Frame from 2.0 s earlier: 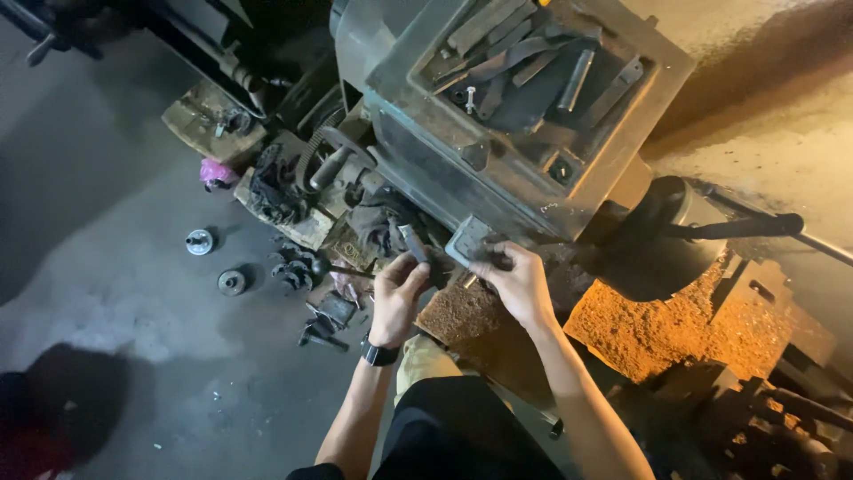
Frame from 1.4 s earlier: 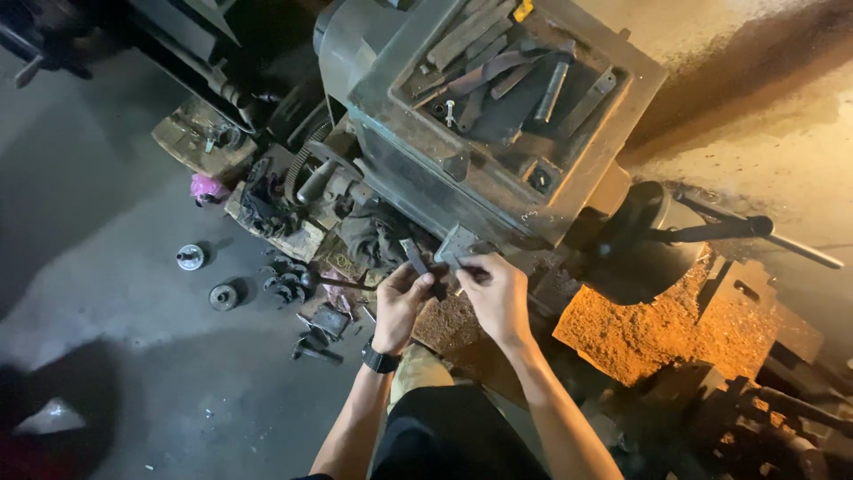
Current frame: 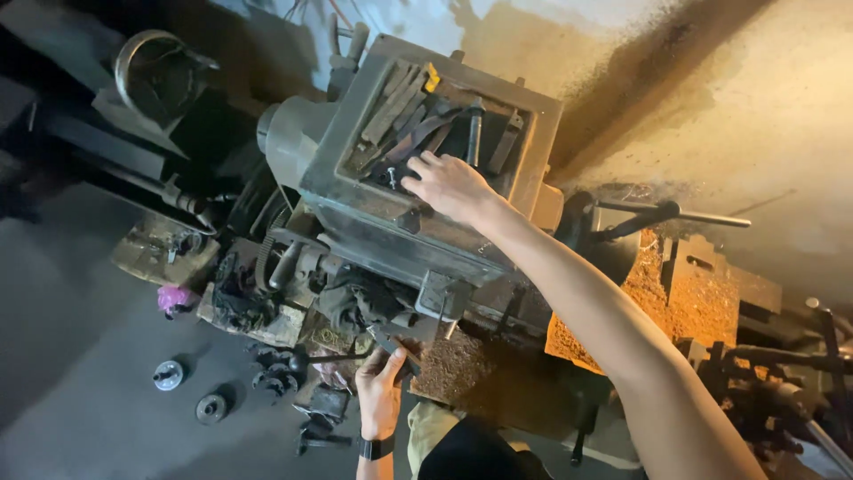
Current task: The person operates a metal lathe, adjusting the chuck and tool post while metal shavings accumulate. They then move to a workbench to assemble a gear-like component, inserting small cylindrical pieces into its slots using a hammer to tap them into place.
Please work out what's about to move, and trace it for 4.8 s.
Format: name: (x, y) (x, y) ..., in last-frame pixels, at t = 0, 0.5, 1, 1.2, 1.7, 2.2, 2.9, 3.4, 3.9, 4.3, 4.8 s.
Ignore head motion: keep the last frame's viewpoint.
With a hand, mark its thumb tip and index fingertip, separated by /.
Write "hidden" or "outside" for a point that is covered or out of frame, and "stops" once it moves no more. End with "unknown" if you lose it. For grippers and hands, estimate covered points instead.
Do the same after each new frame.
steel lathe tool bit: (388, 343) (381, 347) (386, 352) (394, 349) (529, 343) (618, 388) (601, 388) (571, 379) (590, 381) (657, 419) (661, 351)
flat dark metal shim: hidden hidden (444, 135) (456, 205) (610, 402) (655, 428) (626, 415) (593, 405) (604, 407) (662, 437) hidden
left hand: (398, 355)/(401, 345) (393, 358)/(395, 345) (395, 361)/(398, 352) (405, 357)/(409, 346) (536, 363)/(542, 353) (622, 403)/(626, 396) (597, 402)/(594, 390) (572, 397)/(570, 379) (584, 394)/(585, 376) (651, 414)/(646, 403) (667, 341)/(663, 343)
right hand: (424, 191)/(414, 184) (423, 188)/(407, 176) (442, 130)/(445, 121) (461, 212)/(466, 190) (613, 403)/(608, 388) (647, 426)/(655, 417) (630, 424)/(633, 407) (590, 416)/(593, 398) (609, 428)/(611, 412) (660, 447)/(674, 448) (779, 428)/(785, 421)

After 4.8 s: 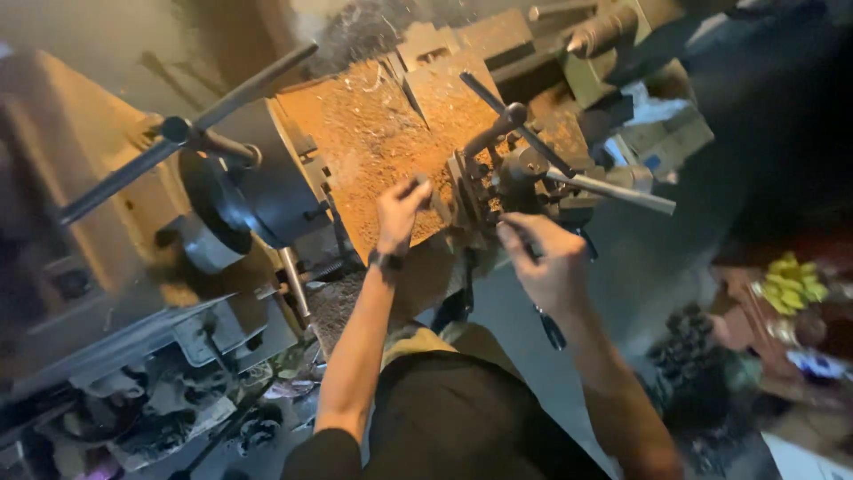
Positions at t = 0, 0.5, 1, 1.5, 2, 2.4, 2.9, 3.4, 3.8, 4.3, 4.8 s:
steel lathe tool bit: (432, 199) (454, 170) (457, 169) (456, 167) (459, 169) (462, 167) (462, 166) (461, 165) (456, 163) (459, 163) (468, 174)
T-handle socket wrench: (514, 116) (514, 116) (514, 116) (506, 100) (507, 125) (529, 123) (520, 137) (516, 132) (524, 137) (533, 143) (521, 127)
left hand: (427, 187)/(430, 187) (453, 162)/(453, 158) (453, 178)/(452, 157) (452, 179)/(448, 157) (455, 181)/(451, 161) (456, 180)/(452, 158) (457, 181)/(453, 158) (457, 180)/(452, 157) (454, 184)/(451, 161) (455, 180)/(449, 157) (501, 167)/(512, 128)
right hand: (501, 233)/(505, 219) (533, 232)/(532, 223) (545, 156)/(583, 103) (483, 61)/(511, 54) (485, 150)/(513, 119) (509, 132)/(521, 126) (510, 151)/(499, 136) (486, 72)/(492, 56) (445, 175)/(453, 168) (546, 140)/(532, 72) (518, 142)/(545, 108)

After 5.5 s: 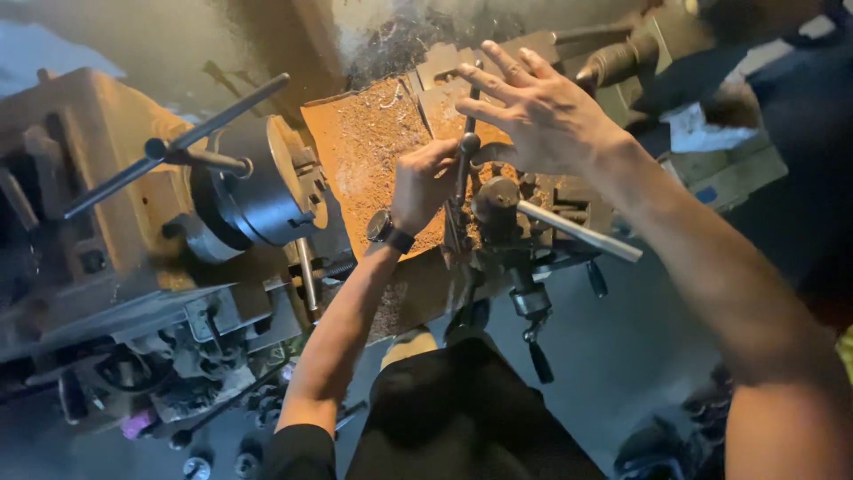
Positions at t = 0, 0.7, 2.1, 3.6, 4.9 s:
T-handle socket wrench: (469, 144) (466, 124) (469, 185) (303, 272) hidden
black carriage handwheel: (565, 260) (565, 260) (565, 260) (565, 260) (550, 275)
left hand: (464, 162)/(467, 136) (452, 150)/(461, 142) (441, 171)/(450, 151) (334, 267)/(331, 266) (551, 353)/(532, 340)
right hand: (485, 152)/(461, 97) (465, 152)/(499, 132) (475, 204)/(489, 169) (577, 310)/(582, 313) (549, 272)/(556, 258)

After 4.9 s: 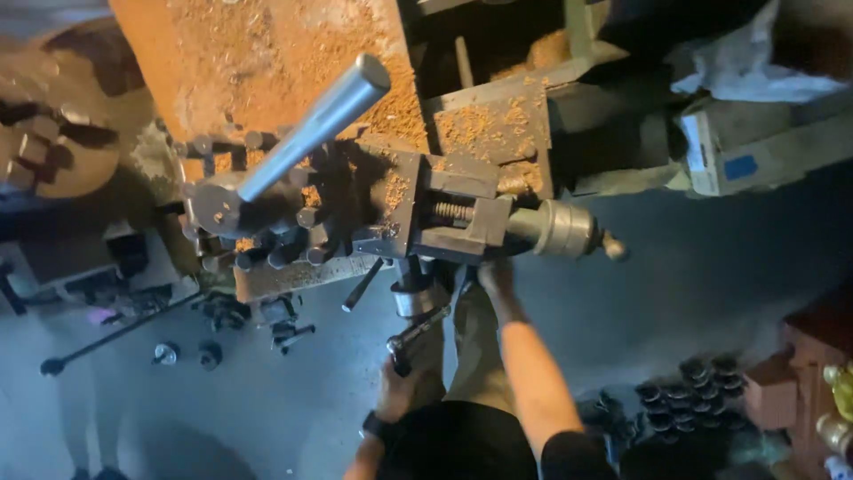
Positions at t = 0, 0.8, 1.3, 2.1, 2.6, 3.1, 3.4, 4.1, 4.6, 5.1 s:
tool post with silver locking lever: (224, 207) (224, 207) (224, 207) (224, 207) (224, 207) (362, 155) (367, 140) (389, 116) (393, 99) (326, 159)
cross-slide crank with silver dial: (417, 328) (448, 324) (466, 325) (470, 317) (476, 324) stops
black carriage handwheel: (477, 257) (514, 247) (527, 239) (548, 224) (538, 254) (538, 254) (539, 252) (527, 235) stops
left hand: (429, 364)/(414, 344) (450, 339)/(440, 328) (485, 359)/(478, 343) (464, 366)/(455, 346) (329, 240)/(250, 121) (344, 252)/(275, 118) (379, 245)/(259, 150) (304, 290)/(293, 294) (309, 294)/(290, 264) (371, 342)/(366, 317)
right hand: (475, 255)/(490, 238) (550, 262)/(554, 271) (568, 253)/(567, 265) (513, 259)/(520, 255) (573, 332)/(574, 323) (485, 330)/(490, 316) (483, 306)/(485, 294) (526, 78)/outside (603, 1)/outside (630, 283)/(585, 285)

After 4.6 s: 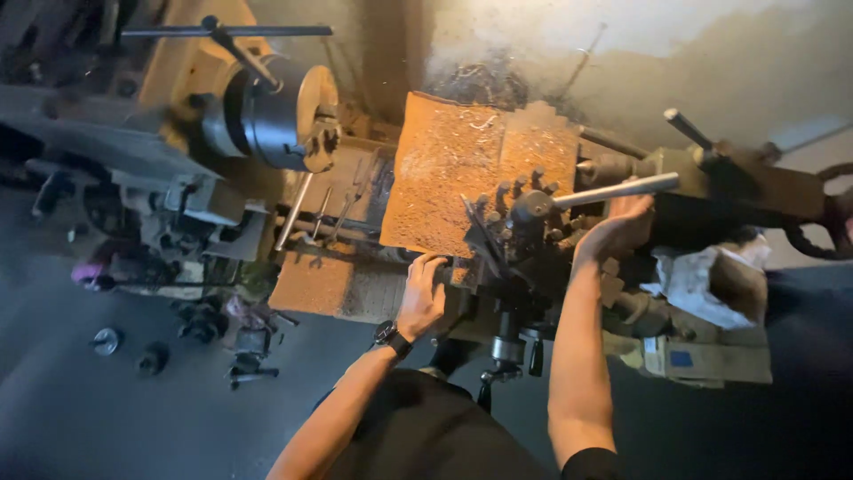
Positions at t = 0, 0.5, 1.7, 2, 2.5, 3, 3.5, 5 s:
bored metal cylinder: hidden hidden hidden hidden (597, 382) (646, 309) (586, 337) hidden
left hand: (440, 288)/(445, 263) (475, 330)/(482, 312) (429, 330)/(430, 319) (482, 379)/(479, 365) (509, 399)/(502, 384) (538, 406)/(532, 390) (538, 404)/(532, 389) outside/(342, 476)
right hand: (661, 207)/(652, 182) (664, 312)/(644, 306) (568, 362)/(580, 342) (569, 316)/(567, 303) (606, 399)/(602, 369) (625, 341)/(628, 322) (589, 351)/(597, 333) (384, 415)/(362, 413)

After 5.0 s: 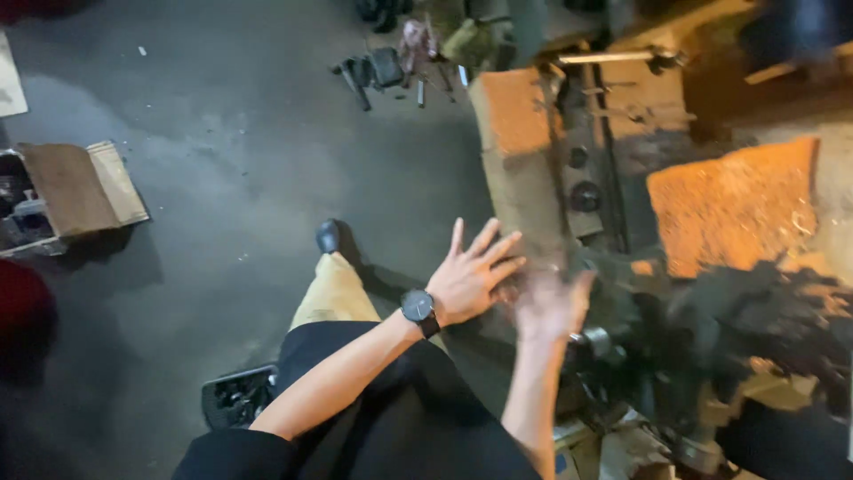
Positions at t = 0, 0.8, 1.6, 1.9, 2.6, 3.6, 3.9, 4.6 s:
left hand: (508, 297)/(513, 260) outside outside outside outside outside outside outside
right hand: (587, 274)/(557, 246) (330, 10)/(331, 15) outside outside outside outside outside unknown

